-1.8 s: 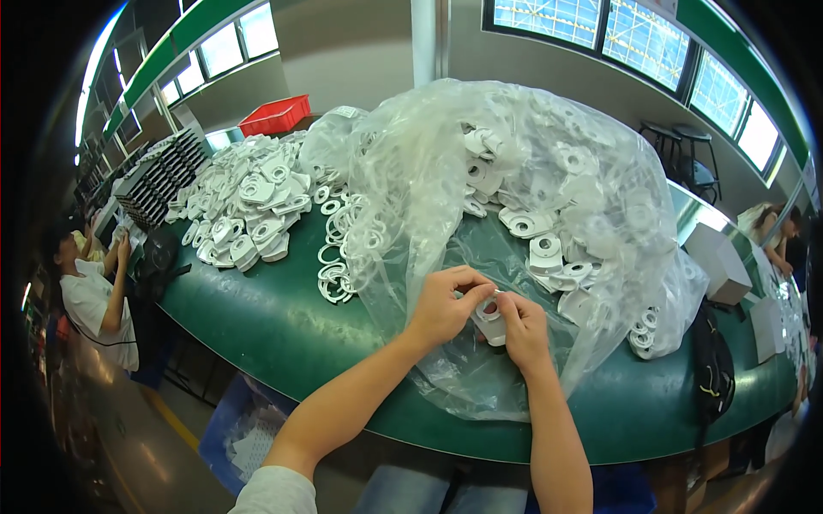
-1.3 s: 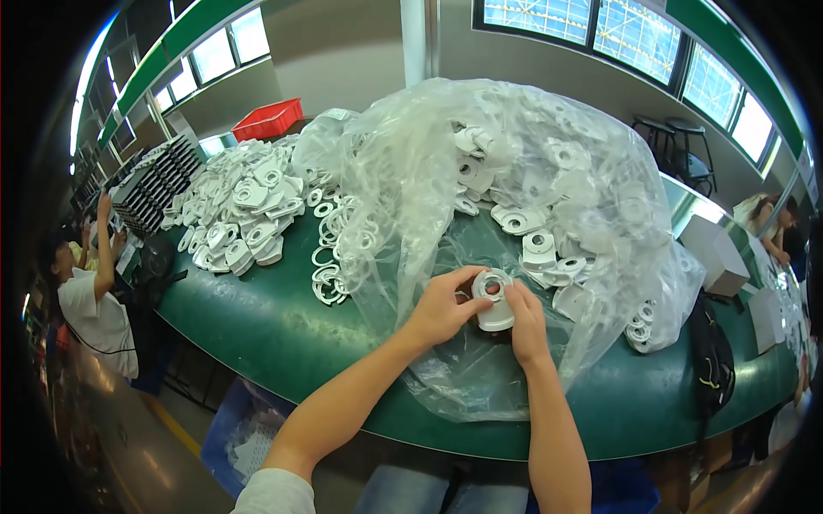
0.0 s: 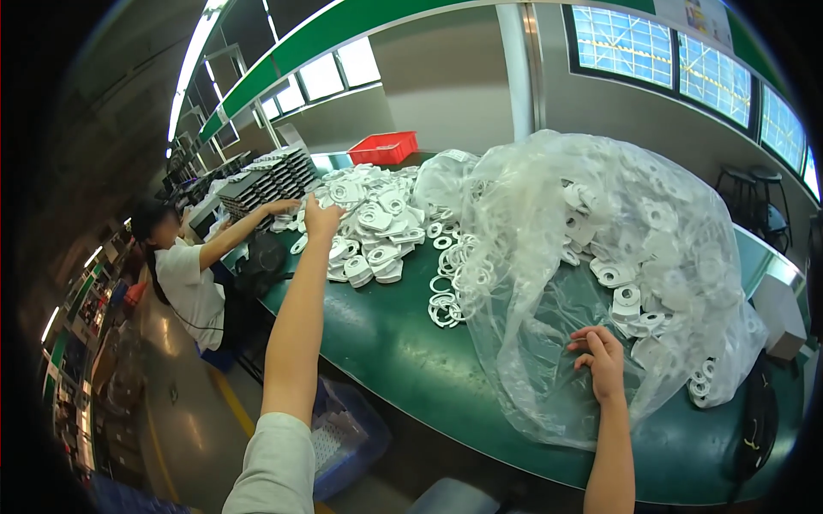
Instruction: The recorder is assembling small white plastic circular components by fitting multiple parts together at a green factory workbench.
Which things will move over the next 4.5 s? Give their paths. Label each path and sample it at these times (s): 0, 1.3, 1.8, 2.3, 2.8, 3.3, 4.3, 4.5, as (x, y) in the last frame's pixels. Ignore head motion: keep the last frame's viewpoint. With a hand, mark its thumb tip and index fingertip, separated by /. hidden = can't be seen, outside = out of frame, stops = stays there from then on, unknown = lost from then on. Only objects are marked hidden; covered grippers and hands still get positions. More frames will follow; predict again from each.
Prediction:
white plastic housing plate: hidden (589, 325) (590, 324) (590, 331) (604, 337) (606, 338) (591, 332) (593, 334)
white round plastic insert: hidden hidden hidden (580, 325) (595, 334) (597, 335) (583, 327) (584, 327)
left hand: (348, 209)/(334, 199) (670, 387)/(682, 382) (654, 356)/(663, 350) (563, 346)/(579, 331) (516, 287)/(524, 277) (439, 277)/(436, 278) (561, 355)/(564, 341) (561, 345)/(565, 327)
right hand: (596, 333)/(583, 336) (600, 333)/(606, 319) (592, 334)/(596, 323) (597, 335)/(601, 319) (603, 334)/(611, 325) (605, 334)/(612, 324) (606, 326)/(599, 320) (607, 327)/(601, 322)

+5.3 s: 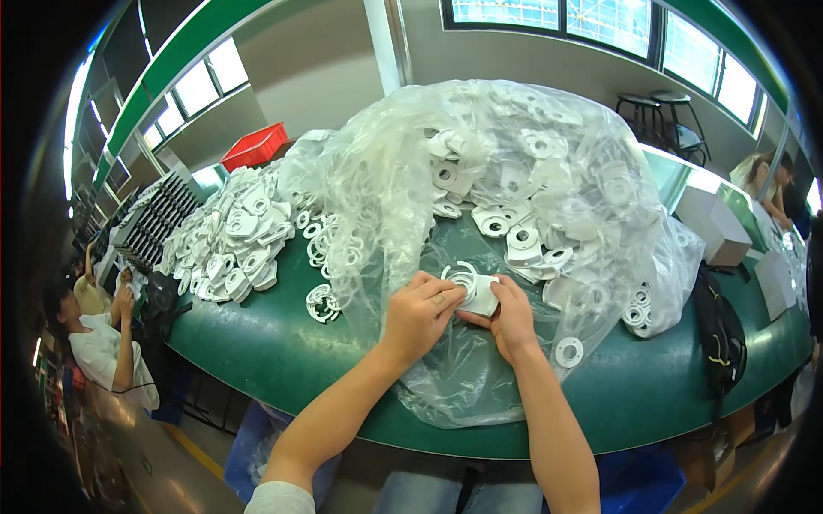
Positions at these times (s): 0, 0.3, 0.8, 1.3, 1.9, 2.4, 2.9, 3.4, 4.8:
thin white plastic ring: (457, 276) (457, 279) (459, 276) (464, 282) (474, 281) (465, 277) (467, 277) (468, 279) (466, 287)
left hand: (457, 301)/(463, 286) (461, 303)/(467, 289) (460, 308)/(473, 293) (456, 313)/(478, 292) (464, 326)/(490, 295) (464, 300)/(459, 282) (461, 299)/(461, 270) (463, 297)/(464, 274) (455, 290)/(462, 277)
right hand: (495, 281)/(480, 277) (492, 281)/(478, 278) (494, 279)/(481, 277) (497, 283)/(486, 280) (499, 276)/(496, 274) (482, 284)/(487, 281) (475, 294)/(476, 284) (475, 296)/(477, 288) (471, 289)/(464, 292)

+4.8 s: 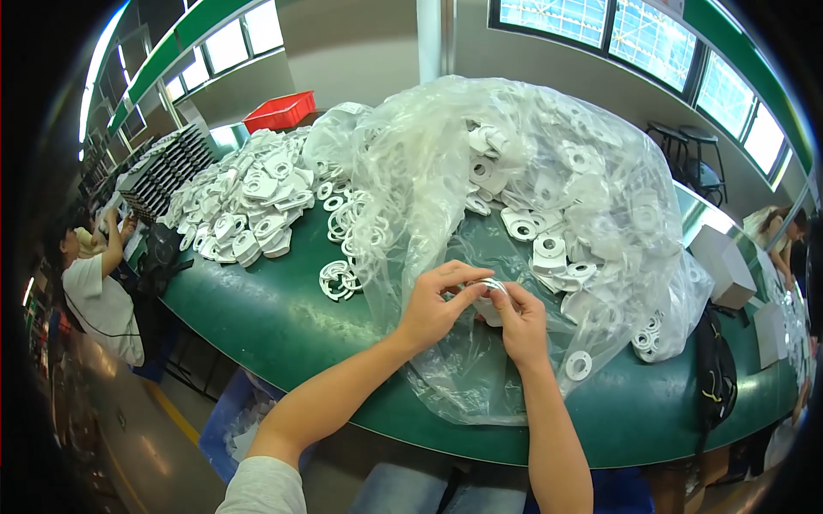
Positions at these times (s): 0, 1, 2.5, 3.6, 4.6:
white plastic housing plate: (549, 249) (549, 249) (549, 249) (549, 249) (492, 292)
white round plastic insert: (579, 365) (579, 365) (579, 365) hidden (471, 274)
left hand: (480, 287)/(488, 275) (477, 291)/(483, 285) (252, 177)/(247, 161) (531, 242)/(524, 239) (477, 273)/(484, 262)

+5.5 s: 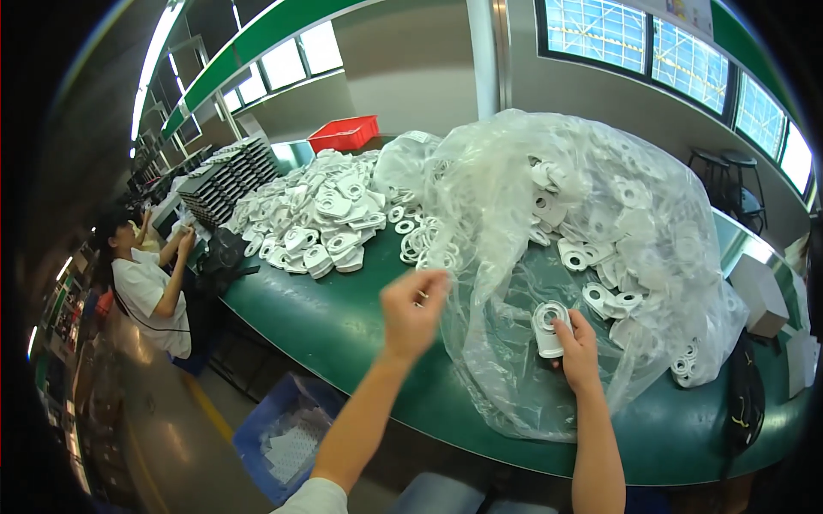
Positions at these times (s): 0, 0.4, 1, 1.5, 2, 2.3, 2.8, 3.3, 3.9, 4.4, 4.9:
thin white plastic ring: hidden hidden hidden (519, 273) (551, 300) (549, 304) (553, 307) (551, 308) stops
left hand: (442, 280)/(444, 272) (400, 259)/(399, 252) (385, 254)/(381, 241) (517, 273)/(518, 272) (542, 297)/(541, 299) (542, 299)/(539, 299) (540, 302)/(536, 297) (538, 302)/(541, 307) (548, 309)/(551, 304) (551, 320)/(553, 308) (542, 311)/(549, 300)
right hand: (556, 320)/(551, 322) (556, 318)/(548, 319) (554, 318)/(547, 320) (558, 314)/(550, 311) (575, 307)/(552, 306) (568, 310)/(551, 308) (552, 323)/(550, 309) (552, 324)/(550, 311) (562, 312)/(549, 325) (567, 311)/(550, 323) (559, 325)/(550, 315)

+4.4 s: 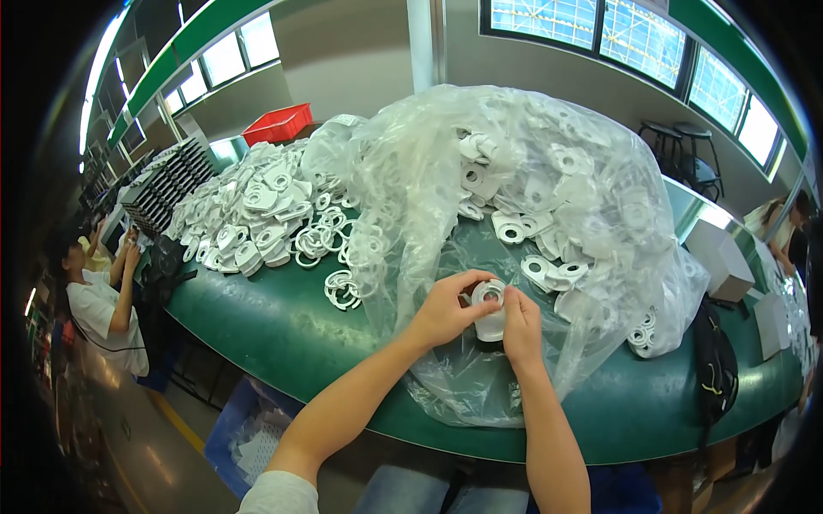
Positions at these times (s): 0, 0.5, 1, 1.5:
right hand: (508, 288)/(492, 302) (501, 304)/(490, 294) stops

